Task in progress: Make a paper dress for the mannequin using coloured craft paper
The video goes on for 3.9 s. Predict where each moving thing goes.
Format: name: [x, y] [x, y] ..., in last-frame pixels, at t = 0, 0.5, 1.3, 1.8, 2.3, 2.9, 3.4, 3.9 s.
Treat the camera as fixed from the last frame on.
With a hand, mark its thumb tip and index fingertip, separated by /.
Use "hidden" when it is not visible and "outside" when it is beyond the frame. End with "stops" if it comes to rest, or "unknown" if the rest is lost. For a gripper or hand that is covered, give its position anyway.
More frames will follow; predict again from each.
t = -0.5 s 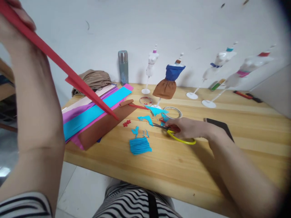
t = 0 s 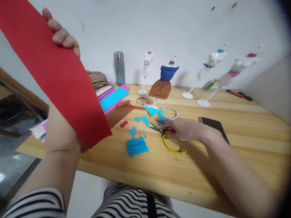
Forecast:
long red paper strip: [57, 76] [66, 76] [92, 97] [97, 110] [117, 104] [114, 116] [118, 122] [114, 122]
left hand: [22, 39]/[50, 9] [47, 24]/outside [68, 68]/[74, 63] [78, 91]/[78, 90] [62, 88]/[70, 90] [79, 102]/[72, 104] [80, 102]/[82, 101] [142, 125]/[145, 125]
right hand: [171, 136]/[166, 135] [153, 124]/[148, 117] [142, 134]/[138, 128] [144, 124]/[142, 120] [160, 108]/[157, 106] [164, 112]/[164, 115] [171, 137]/[158, 132] [162, 135]/[161, 135]

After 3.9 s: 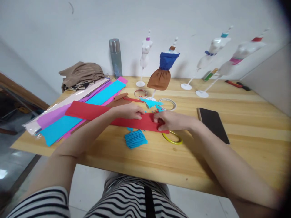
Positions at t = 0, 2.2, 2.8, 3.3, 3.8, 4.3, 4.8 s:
scissors with yellow and red handles: [168, 133] [201, 141] [199, 143] [191, 139] [188, 137] [187, 135] [188, 134]
left hand: [140, 117]/[143, 118] [149, 126]/[146, 123] [148, 123]/[144, 122] stops
right hand: [160, 126]/[160, 127] [201, 145]/[194, 133] [191, 148]/[190, 137] [185, 144]/[183, 134] [184, 142]/[179, 133] [181, 142]/[177, 133] [183, 139]/[179, 133]

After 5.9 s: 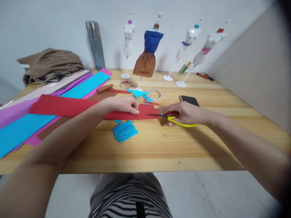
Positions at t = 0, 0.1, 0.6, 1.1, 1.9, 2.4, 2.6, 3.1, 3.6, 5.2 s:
scissors with yellow and red handles: [171, 117] [171, 118] [169, 118] [165, 118] [164, 117] [163, 117] [162, 117] [159, 117] [159, 117] [154, 117]
right hand: [167, 124]/[164, 119] [166, 124]/[164, 118] [164, 125]/[163, 118] [160, 125]/[159, 119] [159, 124]/[159, 120] [158, 124]/[156, 119] [156, 123]/[152, 117] [153, 123]/[149, 117] [154, 123]/[153, 120] [150, 124]/[148, 118]

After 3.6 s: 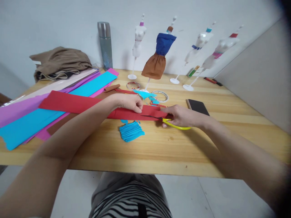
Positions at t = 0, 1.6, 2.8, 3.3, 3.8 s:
scissors with yellow and red handles: [166, 119] [161, 119] [157, 118] stops
left hand: [140, 113]/[138, 113] [140, 113]/[137, 113] [137, 112]/[135, 112] [137, 113]/[135, 113] [134, 113]/[132, 111]
right hand: [161, 125]/[160, 122] [157, 125]/[154, 120] [152, 124]/[155, 118] [151, 123]/[154, 120] [151, 124]/[152, 118]

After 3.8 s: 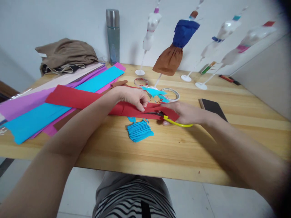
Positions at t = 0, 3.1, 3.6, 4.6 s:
scissors with yellow and red handles: [166, 117] [162, 116] [160, 118] [158, 117]
right hand: [160, 123]/[161, 117] [158, 124]/[157, 117] [151, 123]/[158, 117] [151, 123]/[155, 117]

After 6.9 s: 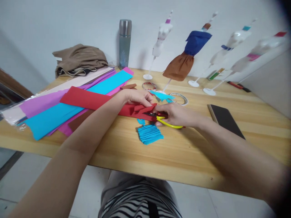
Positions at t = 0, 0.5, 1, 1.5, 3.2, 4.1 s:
long red paper strip: [108, 101] [108, 99] [109, 101] [125, 109] [123, 106] [116, 101]
scissors with yellow and red handles: [160, 117] [160, 116] [158, 120] [179, 134] stops
left hand: [152, 111]/[150, 109] [152, 109]/[150, 108] [153, 109]/[151, 108] [155, 104]/[151, 105] [163, 103]/[156, 102] [153, 109]/[154, 109]
right hand: [154, 124]/[160, 120] [154, 120]/[159, 118] [153, 124]/[156, 120] [188, 136]/[178, 134] [171, 100]/[165, 100] [164, 103]/[159, 106]

